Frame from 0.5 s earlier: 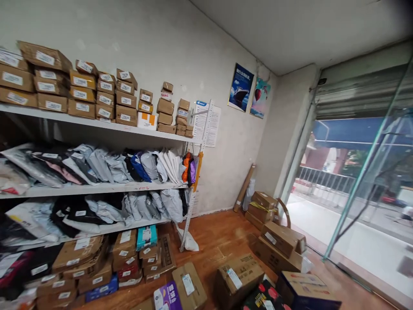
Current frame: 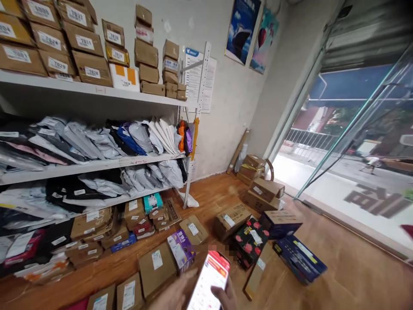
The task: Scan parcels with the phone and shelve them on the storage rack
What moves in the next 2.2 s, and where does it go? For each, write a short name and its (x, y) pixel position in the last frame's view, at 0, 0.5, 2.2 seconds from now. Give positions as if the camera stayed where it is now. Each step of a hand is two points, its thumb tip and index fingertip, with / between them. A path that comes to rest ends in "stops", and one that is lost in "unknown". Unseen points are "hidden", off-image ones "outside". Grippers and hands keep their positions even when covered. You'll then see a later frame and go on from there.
smartphone: (209, 283) (112, 246) (92, 227)
left hand: (177, 272)/(197, 269) (94, 238)/(121, 232) (69, 235)/(103, 215)
right hand: (204, 280)/(208, 261) (118, 234)/(136, 225) (98, 232)/(110, 214)

